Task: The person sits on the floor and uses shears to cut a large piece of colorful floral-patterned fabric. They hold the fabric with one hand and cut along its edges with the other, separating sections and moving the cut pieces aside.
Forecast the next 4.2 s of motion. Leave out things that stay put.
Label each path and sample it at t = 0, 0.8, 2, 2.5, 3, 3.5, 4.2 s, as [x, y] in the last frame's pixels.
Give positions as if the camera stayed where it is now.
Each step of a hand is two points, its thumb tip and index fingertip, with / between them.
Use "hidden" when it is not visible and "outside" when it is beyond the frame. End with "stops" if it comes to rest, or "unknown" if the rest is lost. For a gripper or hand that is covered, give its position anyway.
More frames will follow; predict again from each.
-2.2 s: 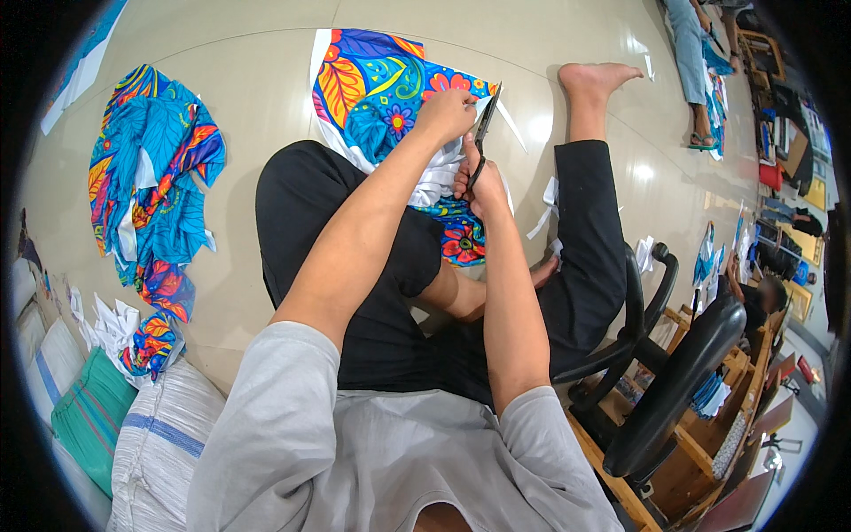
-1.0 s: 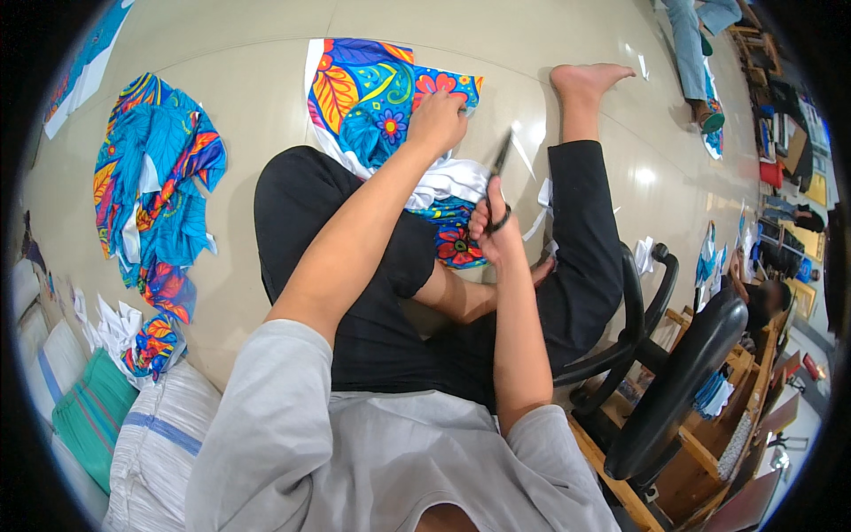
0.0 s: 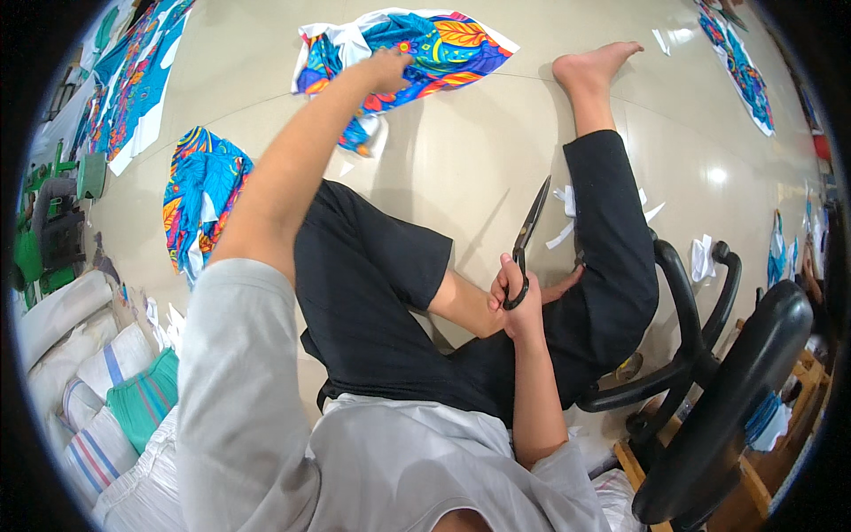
black-handled metal shears: [521, 246] [487, 261] [478, 214] [477, 215] [471, 214] stops
floral fabric with white margins: [392, 60] [351, 125] [360, 151] hidden hidden hidden [357, 146]
left hand: [404, 90]/[407, 64] [410, 155]/[404, 103] [426, 182]/[413, 108] unknown
right hand: [506, 255]/[510, 286] [478, 271]/[488, 300] [477, 229]/[506, 253] [476, 234]/[507, 257] [473, 228]/[496, 253] [463, 225]/[488, 251] [460, 233]/[485, 257]

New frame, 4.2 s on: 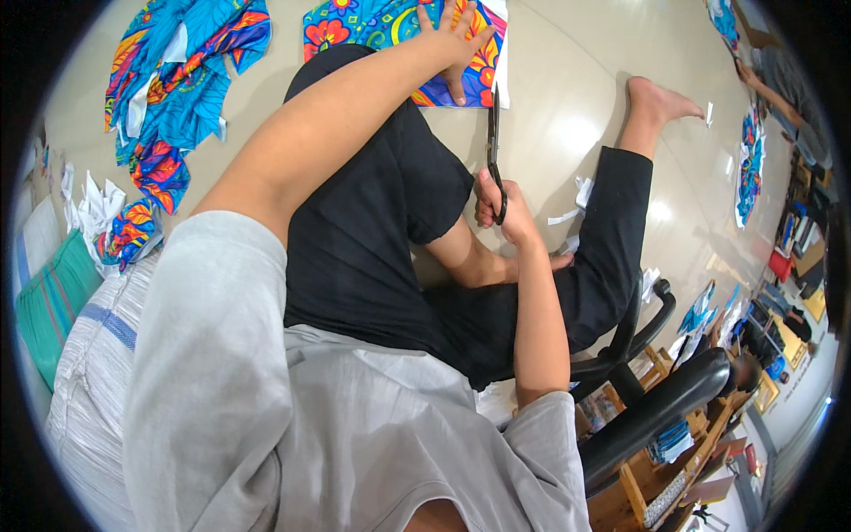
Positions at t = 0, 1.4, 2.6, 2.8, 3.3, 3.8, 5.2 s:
black-handled metal shears: [493, 153] [482, 139] [485, 129] [485, 129] [486, 119] [490, 110] [497, 90]
right hand: [481, 169]/[490, 202] [469, 147]/[466, 188] [470, 137]/[466, 178] [466, 136]/[464, 177] [469, 121]/[471, 161] [472, 108]/[473, 149] [479, 85]/[484, 121]

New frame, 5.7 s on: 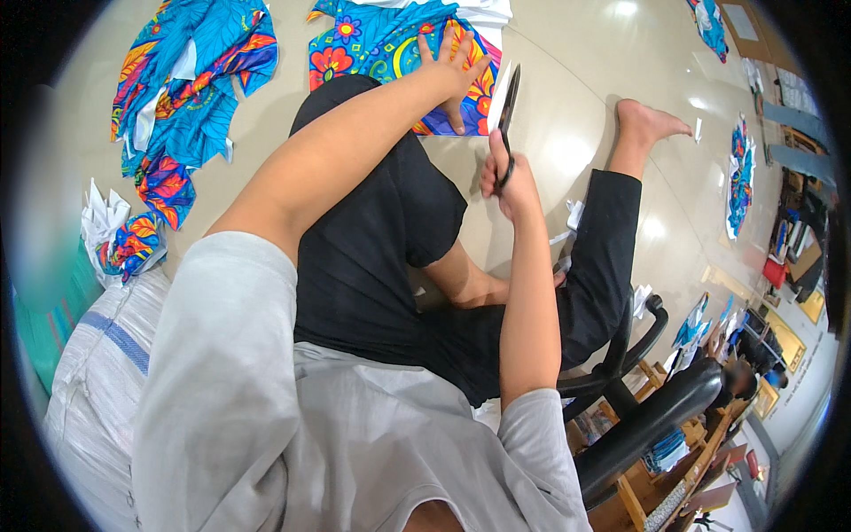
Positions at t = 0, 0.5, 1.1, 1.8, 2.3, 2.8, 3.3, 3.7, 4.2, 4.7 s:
black-handled metal shears: [505, 126] [539, 263] [542, 244] [516, 231] [510, 231] [501, 207] [504, 196] stops
floral fabric with white margins: hidden [431, 72] [469, 120] [475, 85] [479, 56] [479, 72] [477, 73] [478, 72] hidden hidden
right hand: [492, 133]/[489, 172] [539, 260]/[522, 283] [523, 251]/[509, 276] [494, 244]/[488, 271] [496, 249]/[487, 269] [498, 225]/[495, 259] [497, 210]/[500, 245] [496, 211]/[494, 248] [493, 211]/[493, 248] [485, 212]/[491, 248]

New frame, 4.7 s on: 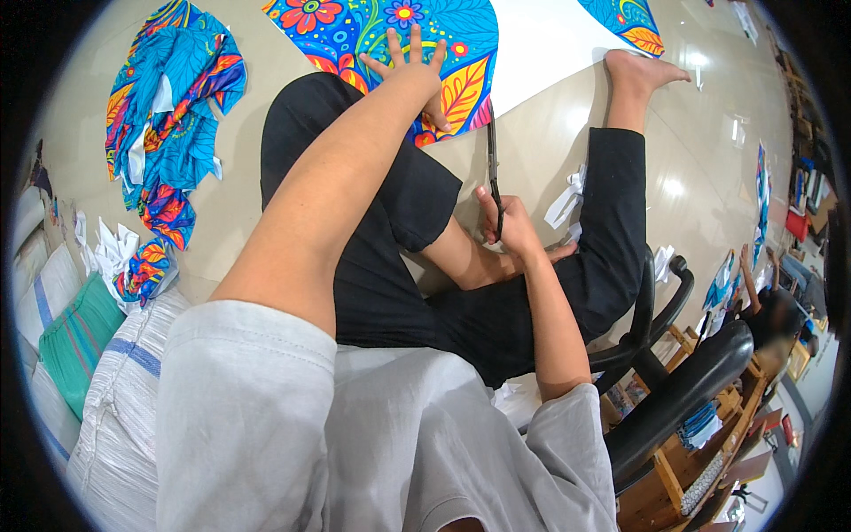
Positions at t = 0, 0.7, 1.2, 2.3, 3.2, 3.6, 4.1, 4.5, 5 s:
black-handled metal shears: [493, 170] [488, 154] [485, 145] [489, 118] [500, 97] [507, 83] [512, 74] [515, 66] [520, 57]
right hand: [480, 187]/[492, 223] [475, 166]/[476, 207] [473, 155]/[472, 198] [473, 122]/[476, 160] [492, 96]/[494, 136] [498, 84]/[505, 124] [505, 78]/[521, 117] [508, 71]/[529, 107] [517, 62]/[539, 95]

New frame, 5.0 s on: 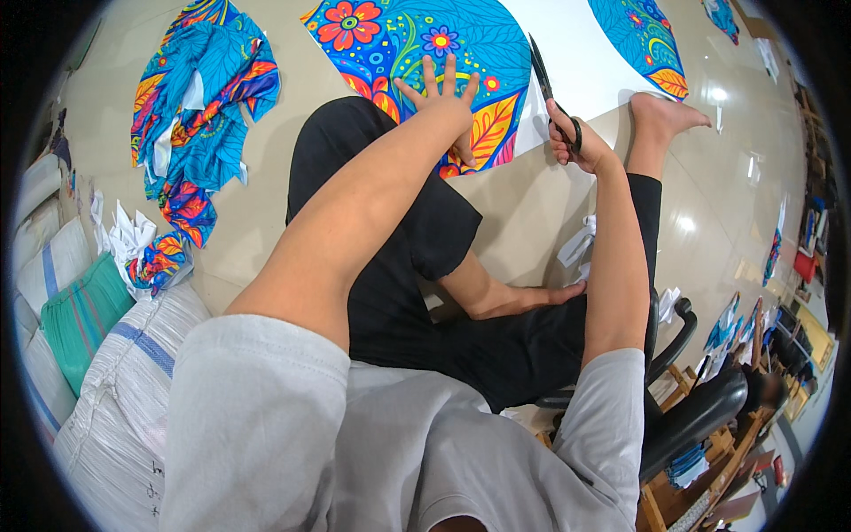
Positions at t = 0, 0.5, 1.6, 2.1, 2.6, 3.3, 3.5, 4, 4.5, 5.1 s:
black-handled metal shears: [549, 96] [548, 88] [553, 71] [584, 78] [563, 194] [544, 224] [525, 225] [525, 258] [527, 240] [503, 279]
floral fabric with white margins: [483, 66] [482, 64] hidden [482, 55] [502, 65] [481, 77] [479, 77] [483, 97] [478, 94] [472, 91]
right hand: [546, 101]/[564, 135] [543, 99]/[569, 127] [548, 81]/[579, 107] [592, 79]/[607, 116] [585, 188]/[557, 210] [534, 226]/[521, 260] [527, 225]/[514, 259] [515, 260]/[508, 295] [519, 244]/[521, 280] [515, 289]/[487, 322]

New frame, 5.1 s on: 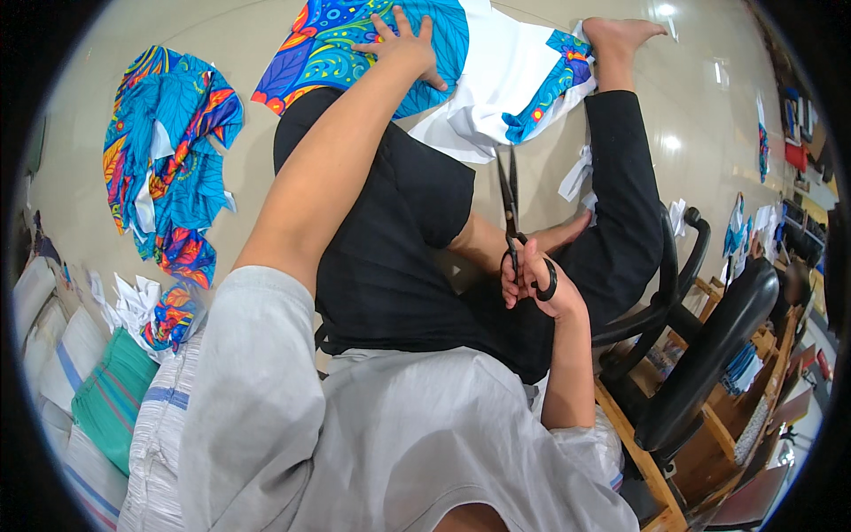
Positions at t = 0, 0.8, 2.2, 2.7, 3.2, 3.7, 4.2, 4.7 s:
black-handled metal shears: [513, 226] [508, 188] [478, 129] [478, 124] [478, 132] [481, 115] stops
left hand: [440, 85]/[424, 17] [456, 93]/[450, 30] [466, 95]/[460, 88] stops
right hand: [528, 230]/[510, 273] [502, 193]/[502, 232] [474, 129]/[474, 175] [469, 127]/[475, 169] [468, 133]/[474, 173] [475, 119]/[477, 165] [470, 115]/[476, 159] [465, 121]/[473, 159]

